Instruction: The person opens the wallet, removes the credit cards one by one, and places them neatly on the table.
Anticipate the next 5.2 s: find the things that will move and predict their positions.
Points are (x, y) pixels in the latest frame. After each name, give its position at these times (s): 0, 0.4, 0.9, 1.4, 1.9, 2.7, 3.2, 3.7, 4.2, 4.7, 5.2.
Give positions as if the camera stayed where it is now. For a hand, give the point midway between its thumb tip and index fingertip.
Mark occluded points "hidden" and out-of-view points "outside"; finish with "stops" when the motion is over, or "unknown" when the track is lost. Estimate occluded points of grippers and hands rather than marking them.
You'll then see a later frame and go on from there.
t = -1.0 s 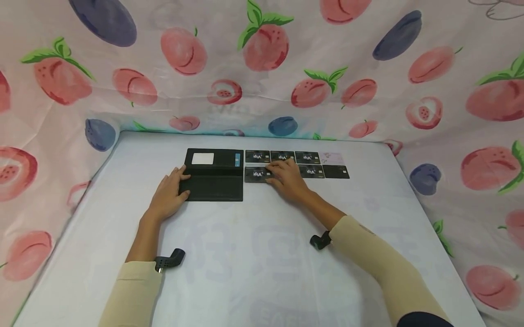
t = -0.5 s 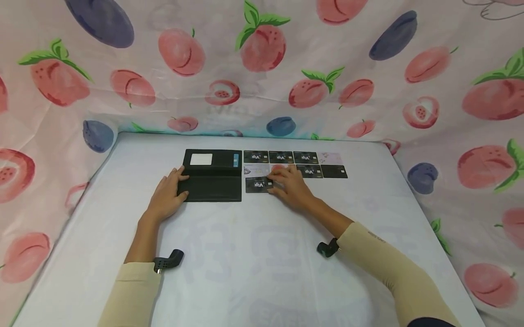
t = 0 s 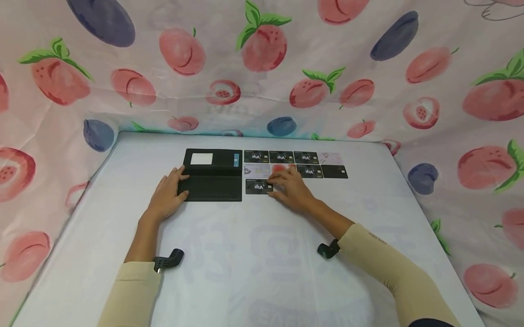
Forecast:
right hand: (269, 188) (270, 187) (268, 187) (261, 175) (249, 163) (239, 159) (236, 159) (236, 160) (237, 160) stops

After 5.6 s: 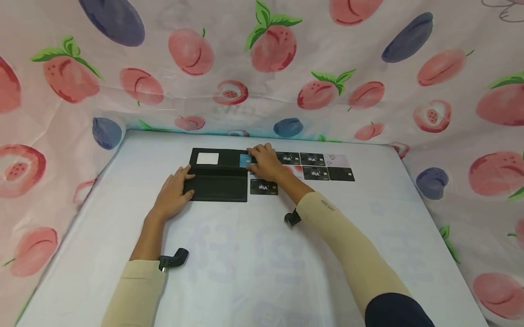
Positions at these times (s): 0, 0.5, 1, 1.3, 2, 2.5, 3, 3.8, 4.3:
blue credit card: (245, 161) (248, 160) (253, 162) (256, 162) (265, 171) (273, 178) (281, 184) (293, 188) (293, 188)
right hand: (248, 158) (252, 159) (261, 161) (265, 162) (274, 170) (281, 177) (290, 184) (301, 189) (300, 189)

